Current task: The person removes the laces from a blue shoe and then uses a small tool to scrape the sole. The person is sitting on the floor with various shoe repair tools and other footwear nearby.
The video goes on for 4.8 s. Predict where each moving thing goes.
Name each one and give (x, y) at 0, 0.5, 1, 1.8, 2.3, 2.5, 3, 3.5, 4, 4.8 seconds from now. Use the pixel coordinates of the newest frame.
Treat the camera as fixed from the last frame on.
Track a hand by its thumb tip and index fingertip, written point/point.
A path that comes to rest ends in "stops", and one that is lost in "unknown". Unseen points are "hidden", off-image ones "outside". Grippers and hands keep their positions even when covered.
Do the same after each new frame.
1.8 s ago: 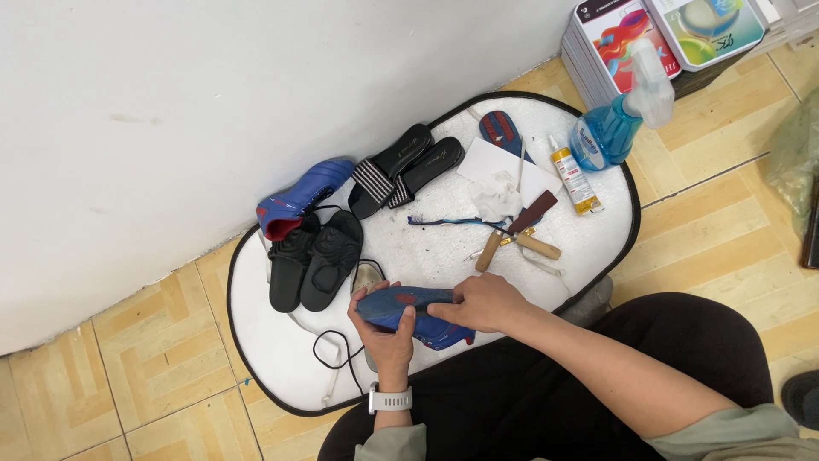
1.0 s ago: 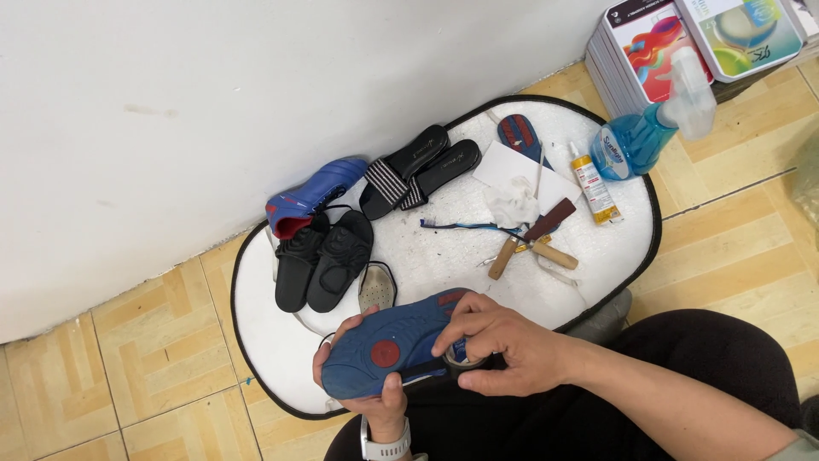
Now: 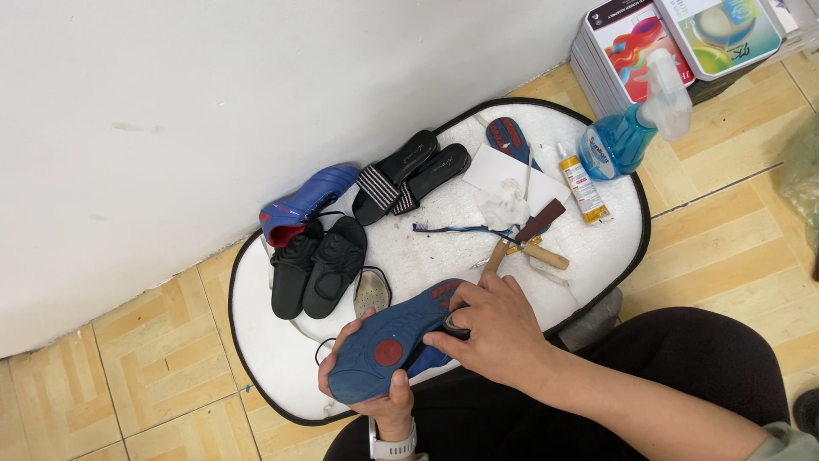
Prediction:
blue sneaker with red accents: (399, 341) (404, 342) (411, 336) (439, 339) (427, 328) (406, 326) (397, 335) (393, 339) (388, 342) (395, 343)
roll of black tape: (459, 324) (459, 328) (460, 325) (469, 318) (461, 317) (451, 310) (460, 314) (462, 302) (456, 304) (453, 304)
left hand: (399, 364)/(336, 349) (406, 366)/(342, 351) (401, 343)/(345, 311) (423, 314)/(377, 289) (424, 306)/(368, 294) (399, 315)/(343, 306) (404, 341)/(334, 345) (403, 345)/(329, 351) (403, 354)/(329, 360) (409, 357)/(334, 365)
right hand: (427, 340)/(459, 337) (430, 340)/(461, 338) (432, 335)/(466, 327) (447, 318)/(472, 317) (446, 320)/(463, 326) (444, 325)/(455, 328) (435, 328)/(458, 332) (431, 329)/(475, 314) (426, 336)/(459, 318) (421, 326)/(454, 317)

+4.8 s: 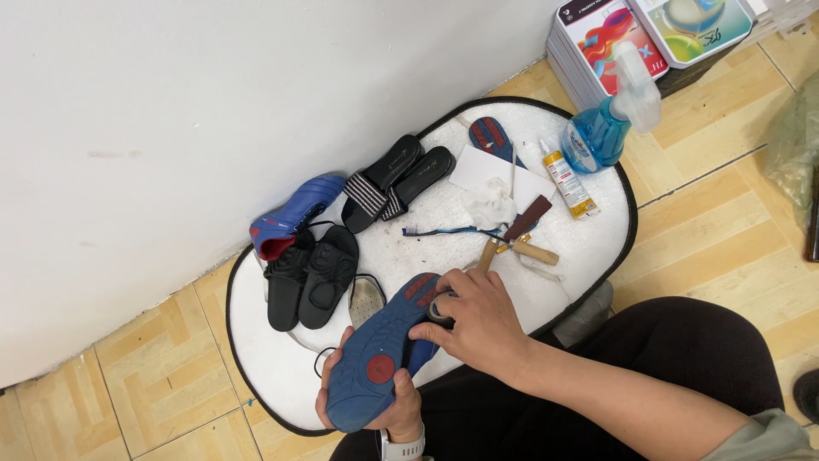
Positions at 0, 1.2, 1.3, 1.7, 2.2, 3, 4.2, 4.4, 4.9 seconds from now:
blue sneaker with red accents: (385, 352) (434, 326) (429, 327) (435, 342) (436, 350) (446, 365) (457, 352) stops
roll of black tape: (443, 309) (468, 300) (466, 303) (460, 311) (458, 317) (463, 329) hidden hidden hidden
left hand: (399, 366)/(324, 377) (412, 325)/(389, 324) (407, 327)/(391, 326) (447, 337)/(419, 325) (456, 342)/(432, 321) (464, 346)/(440, 329) (465, 344)/(440, 320) (464, 343)/(440, 320) (462, 336)/(441, 321)
right hand: (411, 332)/(444, 321) (453, 311)/(470, 301) (452, 313)/(470, 306) (448, 320)/(464, 311) (448, 323)/(462, 314) (456, 341)/(471, 335) (477, 322)/(490, 322) stops

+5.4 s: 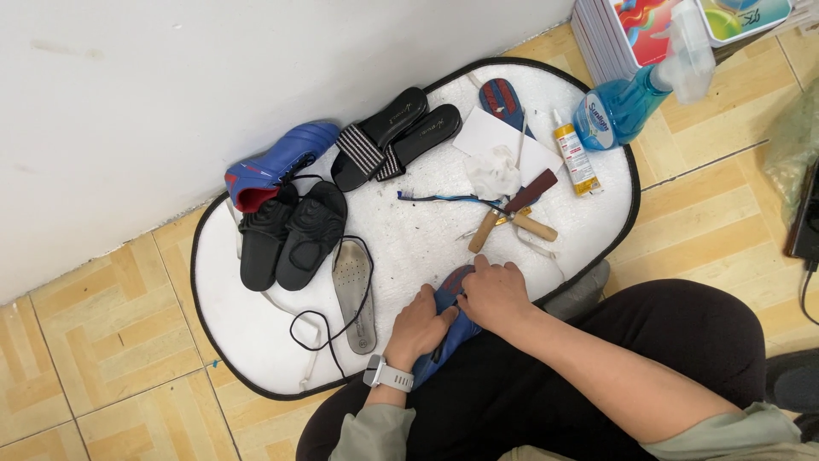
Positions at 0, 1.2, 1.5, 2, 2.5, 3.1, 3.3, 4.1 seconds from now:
left hand: (451, 305)/(434, 297) (456, 300)/(435, 287) (457, 300)/(435, 285) (458, 301)/(437, 286) (457, 300)/(438, 285) (454, 298)/(436, 286) (453, 297)/(435, 286) (442, 331)/(422, 303)
right hand: (466, 291)/(477, 295) (467, 295)/(485, 294) (478, 292)/(490, 282) (486, 295)/(497, 286) (484, 287)/(494, 281) (480, 283)/(490, 274) (474, 280)/(486, 270) (469, 279)/(481, 274)

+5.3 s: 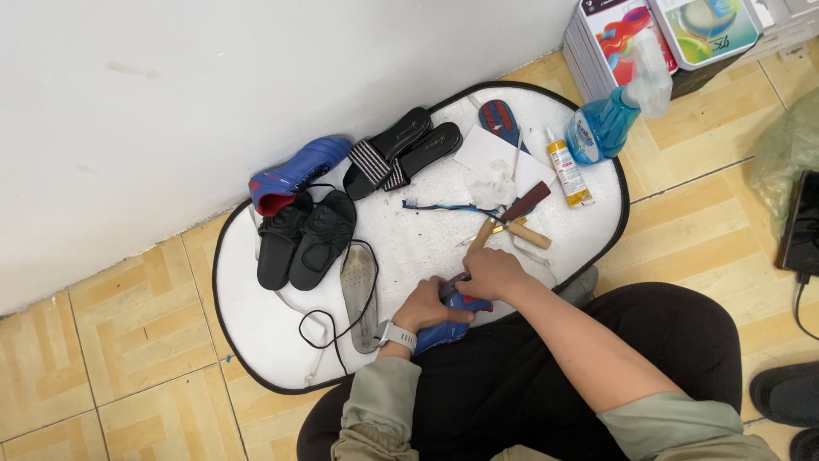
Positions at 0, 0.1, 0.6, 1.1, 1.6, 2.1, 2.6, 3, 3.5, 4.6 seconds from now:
blue sneaker with red accents: (445, 318) (445, 317) (424, 328) (424, 327) (425, 329) (426, 332) (431, 337) (439, 339) (459, 323) (400, 322)
roll of black tape: hidden hidden (458, 312) (475, 305) (480, 293) (476, 287) (473, 286) (474, 284) (461, 286) (458, 315)
left hand: (476, 316)/(443, 287) (474, 325)/(441, 289) (446, 326)/(432, 280) (449, 328)/(427, 281) (448, 323)/(427, 283) (448, 323)/(427, 285) (452, 327)/(438, 289) (457, 306)/(460, 286) (483, 346)/(464, 277) (422, 319)/(407, 305)
right hand: (459, 284)/(477, 280) (460, 292)/(479, 283) (452, 338)/(470, 321) (468, 335)/(483, 319) (468, 317)/(486, 306) (464, 307)/(484, 294) (464, 304)/(481, 286) (461, 302)/(484, 291) (453, 302)/(468, 291) (440, 336)/(467, 339)

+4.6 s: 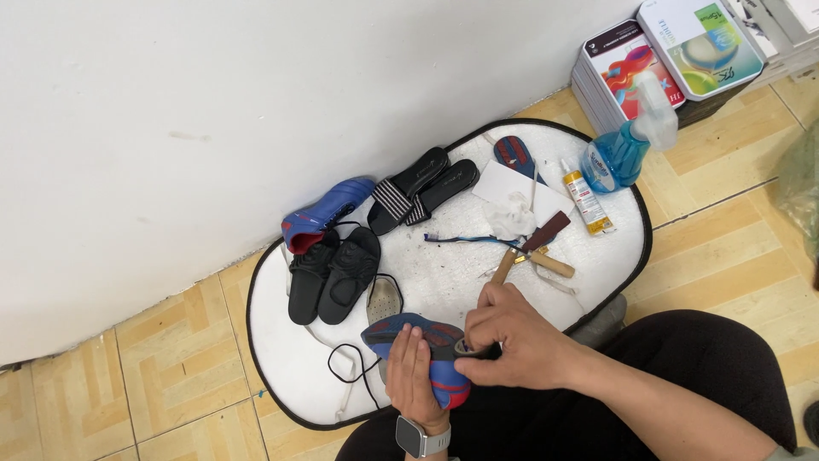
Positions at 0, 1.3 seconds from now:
roll of black tape: (477, 348) (488, 372)
left hand: (443, 351)/(429, 338) (448, 367)/(418, 365)
right hand: (461, 369)/(488, 372) (466, 389)/(495, 399)

